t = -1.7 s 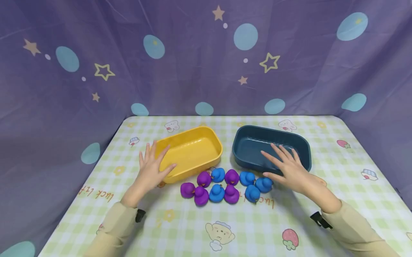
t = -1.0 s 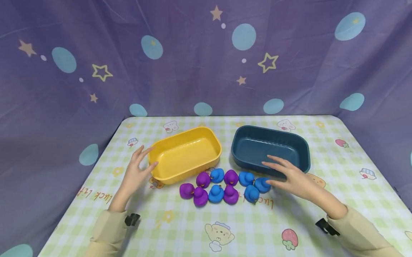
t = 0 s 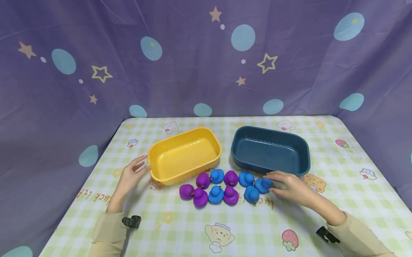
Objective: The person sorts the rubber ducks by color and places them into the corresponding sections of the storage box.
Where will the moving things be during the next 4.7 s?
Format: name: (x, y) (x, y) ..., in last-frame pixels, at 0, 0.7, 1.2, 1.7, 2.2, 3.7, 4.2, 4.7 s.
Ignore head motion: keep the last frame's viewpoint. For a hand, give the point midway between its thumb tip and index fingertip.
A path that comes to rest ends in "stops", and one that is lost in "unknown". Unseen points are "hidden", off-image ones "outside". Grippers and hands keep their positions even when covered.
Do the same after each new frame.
blue rubber duck: (263, 185) (263, 185) (263, 186) (263, 185) (260, 182) (232, 152) (220, 145) (209, 143)
right hand: (262, 184) (262, 184) (261, 185) (261, 185) (258, 181) (229, 153) (217, 144) (206, 140)

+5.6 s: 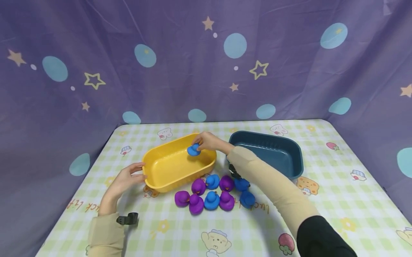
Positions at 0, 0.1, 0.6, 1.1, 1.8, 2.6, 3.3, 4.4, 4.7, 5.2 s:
right hand: (190, 148) (189, 148) (188, 149) (188, 149) (188, 147) (196, 155) (212, 162) (235, 180) (237, 183) (238, 185)

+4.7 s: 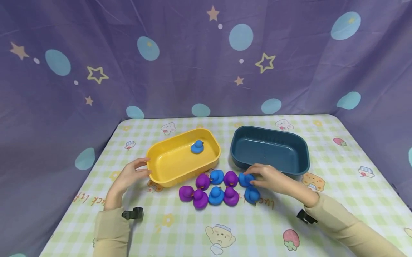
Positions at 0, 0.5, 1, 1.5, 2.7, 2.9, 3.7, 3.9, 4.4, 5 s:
blue rubber duck: (246, 180) (246, 180) (246, 180) (245, 180) (243, 176) (242, 174) (235, 166) (232, 163) (223, 156) (213, 150)
right hand: (242, 179) (243, 181) (243, 181) (242, 181) (240, 178) (238, 176) (232, 168) (229, 165) (221, 158) (210, 150)

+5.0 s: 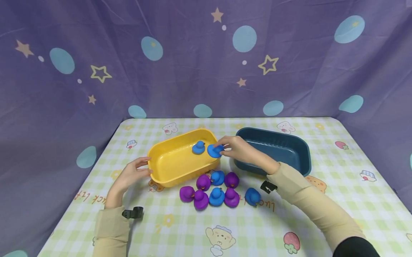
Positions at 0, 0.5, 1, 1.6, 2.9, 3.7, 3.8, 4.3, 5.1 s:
blue rubber duck: (215, 151) (209, 149) (206, 151) (206, 156) stops
right hand: (212, 150) (206, 148) (202, 150) (202, 155) (201, 157) (199, 154) (200, 153) (204, 156) (217, 167)

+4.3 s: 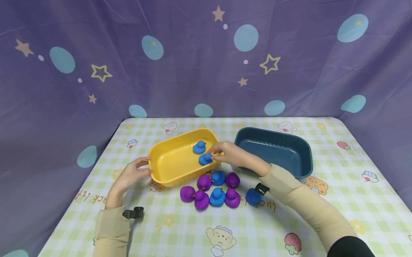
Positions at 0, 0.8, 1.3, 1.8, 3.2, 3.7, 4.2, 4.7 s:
blue rubber duck: (254, 197) (254, 197) (254, 197) (254, 197) (254, 197) (254, 198) (253, 193) (250, 188)
right hand: (205, 157) (218, 168) (227, 178) (236, 186) (246, 201) (247, 202) (247, 198) (244, 194)

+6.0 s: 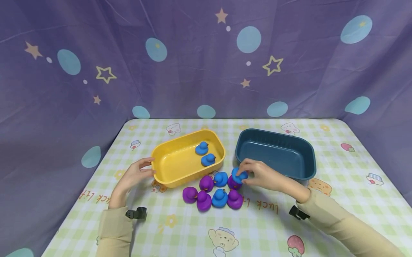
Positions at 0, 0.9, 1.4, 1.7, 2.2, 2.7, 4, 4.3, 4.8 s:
blue rubber duck: (239, 175) (223, 160) (212, 155) (206, 153) (197, 152) (193, 152) (191, 152) stops
right hand: (235, 179) (218, 162) (208, 156) (201, 154) (193, 152) (189, 152) (186, 153) stops

